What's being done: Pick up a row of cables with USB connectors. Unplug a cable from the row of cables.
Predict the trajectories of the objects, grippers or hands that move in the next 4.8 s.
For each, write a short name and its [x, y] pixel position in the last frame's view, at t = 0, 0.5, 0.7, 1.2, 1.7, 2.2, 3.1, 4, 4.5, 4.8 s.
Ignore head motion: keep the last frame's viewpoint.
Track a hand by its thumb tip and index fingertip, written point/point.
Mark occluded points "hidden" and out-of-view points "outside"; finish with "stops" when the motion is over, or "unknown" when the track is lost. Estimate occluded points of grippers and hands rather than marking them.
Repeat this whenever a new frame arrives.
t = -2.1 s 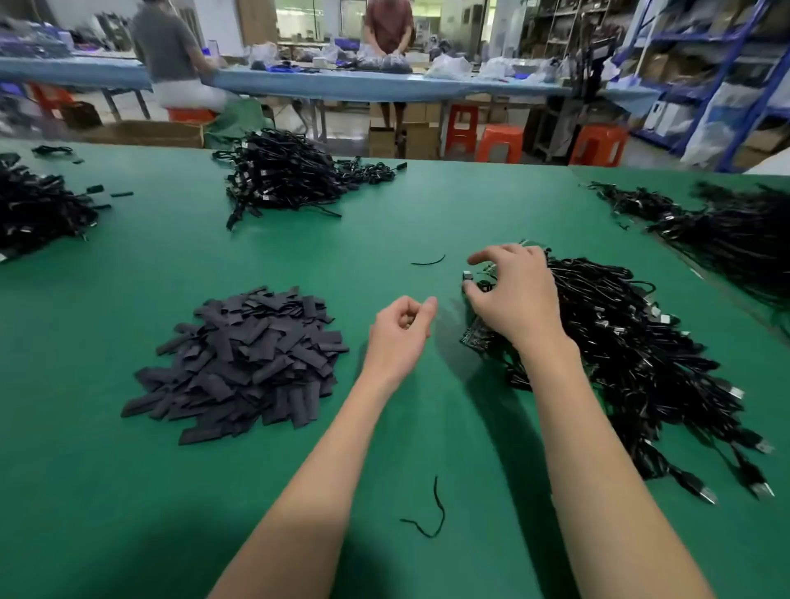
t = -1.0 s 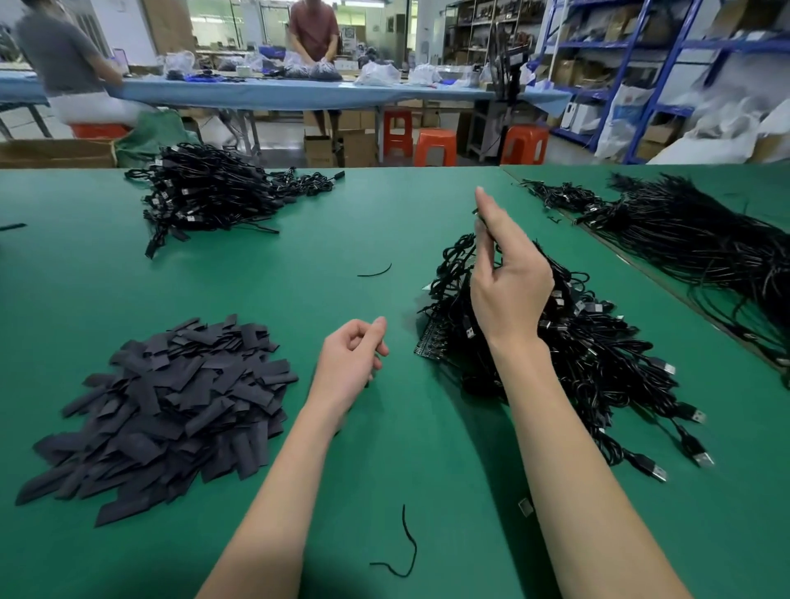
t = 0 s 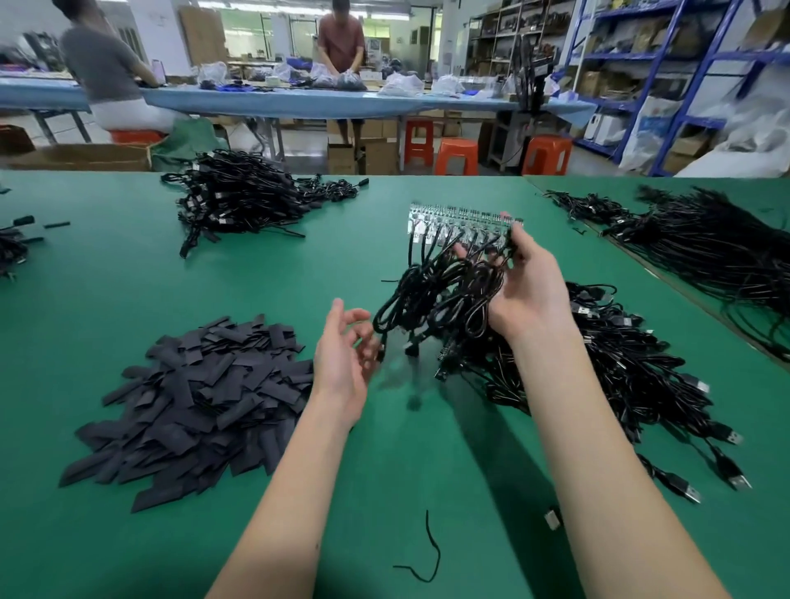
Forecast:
row of black USB cables on a circuit board strip: [447, 287] [416, 336] [407, 343] [404, 369] [395, 392] [381, 409] [377, 422] [382, 437] stops
coiled black USB cable: hidden hidden hidden hidden hidden hidden [404, 396] [392, 380] stops
left hand: [342, 301]/[368, 317] [368, 307]/[382, 315] [358, 304]/[393, 327] [336, 309]/[358, 321] [346, 256]/[347, 292] [334, 250]/[345, 312] [348, 262]/[371, 316] [392, 317]/[390, 307] unknown
right hand: [500, 227]/[485, 222] [453, 280]/[435, 278] [435, 292]/[420, 299] [425, 295]/[416, 296] [390, 301]/[377, 307] [371, 304]/[376, 312] [388, 303]/[386, 307] [405, 265]/[411, 270] [281, 384]/[281, 366] [275, 356]/[268, 356]

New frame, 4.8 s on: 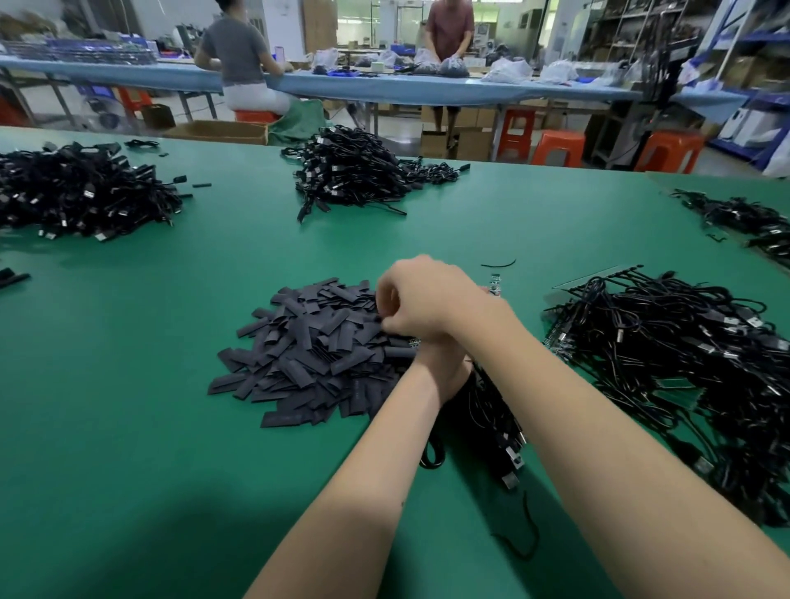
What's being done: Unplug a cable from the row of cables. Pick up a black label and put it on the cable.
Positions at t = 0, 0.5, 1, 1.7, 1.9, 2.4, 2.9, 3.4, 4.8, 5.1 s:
coiled black USB cable: [497, 360] [494, 361] [499, 364] [499, 364] [499, 364] [496, 360] [506, 365] [515, 371] [516, 369] [510, 364]
flat black label sleeve: hidden [534, 284] [533, 265] [541, 281] [546, 285] [531, 293] [536, 297] [540, 301] [514, 297] [513, 285]
right hand: [389, 316]/[383, 315] [534, 269]/[539, 271] [531, 257]/[531, 257] [535, 277]/[538, 268] [546, 285]/[543, 275] [522, 297]/[529, 286] [529, 298]/[526, 290] [531, 297]/[527, 298] [517, 287]/[520, 274] [510, 282]/[517, 265]

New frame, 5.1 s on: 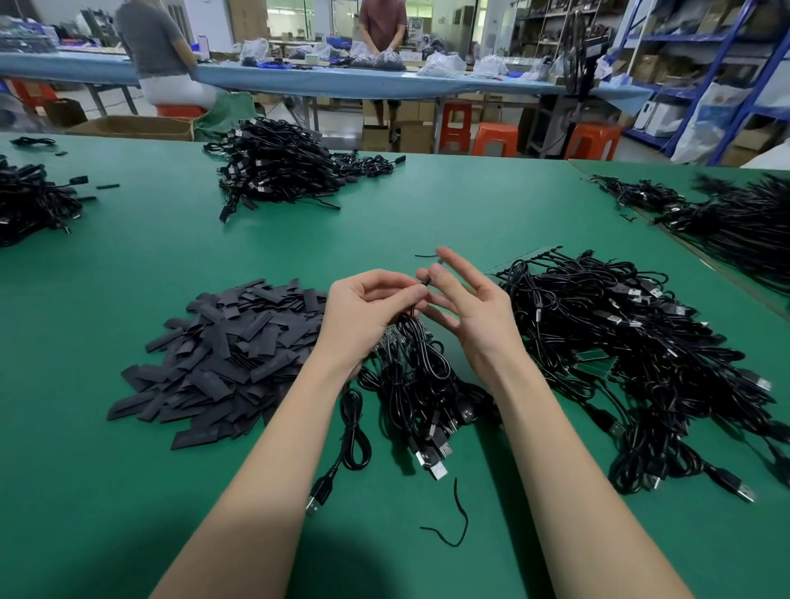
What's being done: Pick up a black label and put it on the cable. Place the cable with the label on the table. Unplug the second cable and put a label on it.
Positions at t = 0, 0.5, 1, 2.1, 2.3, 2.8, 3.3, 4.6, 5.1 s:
coiled black USB cable: [426, 352] [421, 312] [388, 241] [384, 247] stops
coiled black USB cable: hidden hidden hidden hidden hidden [426, 386] [454, 377] hidden hidden
flat black label sleeve: [432, 272] [415, 268] hidden [421, 269] stops
left hand: [423, 294]/[419, 289] [382, 263]/[391, 271] [372, 268]/[367, 276] [407, 299]/[401, 300] [397, 258]/[396, 295] [418, 244]/[394, 303] [405, 245]/[413, 278] unknown
right hand: [430, 270]/[438, 252] [412, 299]/[412, 297] [395, 238]/[397, 238] [422, 314]/[421, 315] [416, 299]/[419, 302] [421, 299]/[419, 300] [443, 275]/[445, 276] [318, 340]/[308, 331] [319, 319]/[303, 317]

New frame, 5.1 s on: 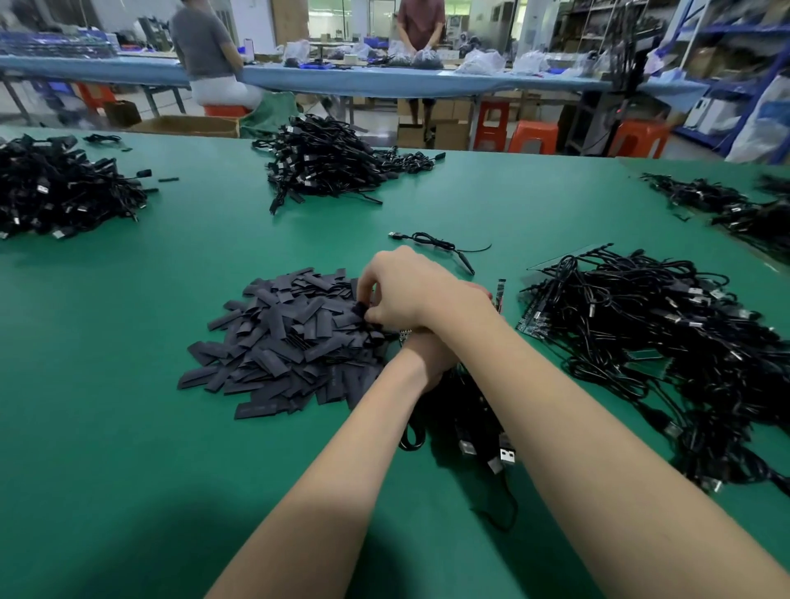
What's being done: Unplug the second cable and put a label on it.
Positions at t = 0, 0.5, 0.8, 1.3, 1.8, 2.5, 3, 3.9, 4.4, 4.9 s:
coiled black USB cable: hidden [486, 368] [485, 368] [481, 364] [468, 360] [453, 358] [448, 361] [457, 354] stops
flat black label sleeve: [362, 309] [472, 245] [523, 255] [521, 255] [511, 258] [498, 270] [481, 290] [483, 279] [488, 278] [477, 275]
right hand: [371, 306]/[356, 303] [465, 255]/[477, 251] [513, 252]/[513, 249] [516, 255]/[514, 251] [509, 256]/[504, 251] [493, 277]/[489, 263] [476, 292]/[476, 280] [479, 272]/[474, 274] [487, 275]/[478, 277] [479, 268]/[480, 248]

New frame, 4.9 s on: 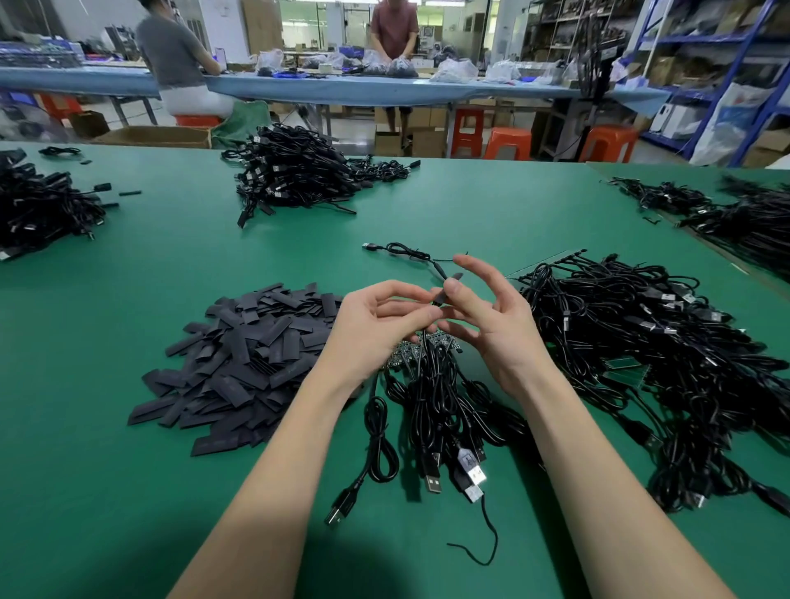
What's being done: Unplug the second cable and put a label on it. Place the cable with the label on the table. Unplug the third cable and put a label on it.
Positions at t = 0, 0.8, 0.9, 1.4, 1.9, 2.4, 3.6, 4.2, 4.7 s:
row of black USB cables on a circuit board strip: [434, 398] [434, 398] [434, 398] [434, 398] [434, 398] [434, 398] [421, 408] [420, 411] [421, 416]
coiled black USB cable: [434, 368] [435, 361] [431, 353] [452, 330] [425, 260] [401, 260] [415, 253] stops
flat black label sleeve: [448, 288] [423, 270] [414, 261] [404, 257] [490, 249] [465, 257] [458, 260] stops
left hand: [437, 314]/[432, 301] [420, 293]/[413, 289] [413, 285]/[404, 282] [405, 278]/[399, 276] [381, 271]/[369, 281] [416, 284]/[413, 292] [425, 274]/[420, 307] [412, 259]/[406, 317] [424, 259]/[412, 317]
right hand: [448, 281]/[450, 260] [443, 284]/[437, 271] [421, 307]/[419, 310] [440, 306]/[414, 309] [422, 250]/[426, 259] [407, 253]/[411, 263] [436, 305]/[435, 304] [424, 306]/[424, 308] [437, 308]/[433, 312]

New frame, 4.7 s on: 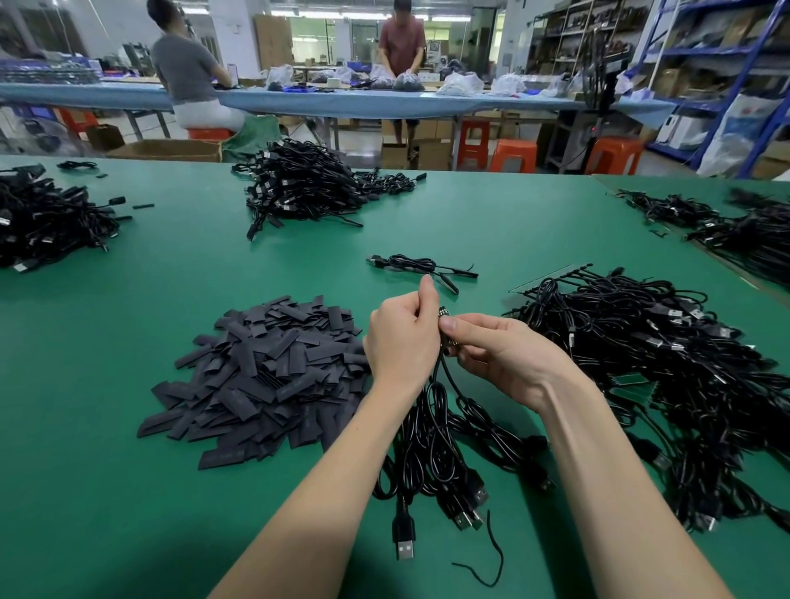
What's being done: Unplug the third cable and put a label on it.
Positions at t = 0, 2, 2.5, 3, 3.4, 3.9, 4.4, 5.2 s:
row of black USB cables on a circuit board strip: [426, 432] [435, 447] stops
coiled black USB cable: [484, 430] hidden hidden [463, 410] stops
flat black label sleeve: hidden hidden [332, 341] [346, 283] [473, 312] [485, 288] [488, 283] [493, 299]
right hand: [441, 325]/[438, 327] [354, 361]/[345, 334] [329, 341]/[331, 338] [343, 271]/[335, 291] [469, 309]/[455, 311] [480, 286]/[472, 281] [481, 283]/[480, 274] [491, 299]/[480, 291]

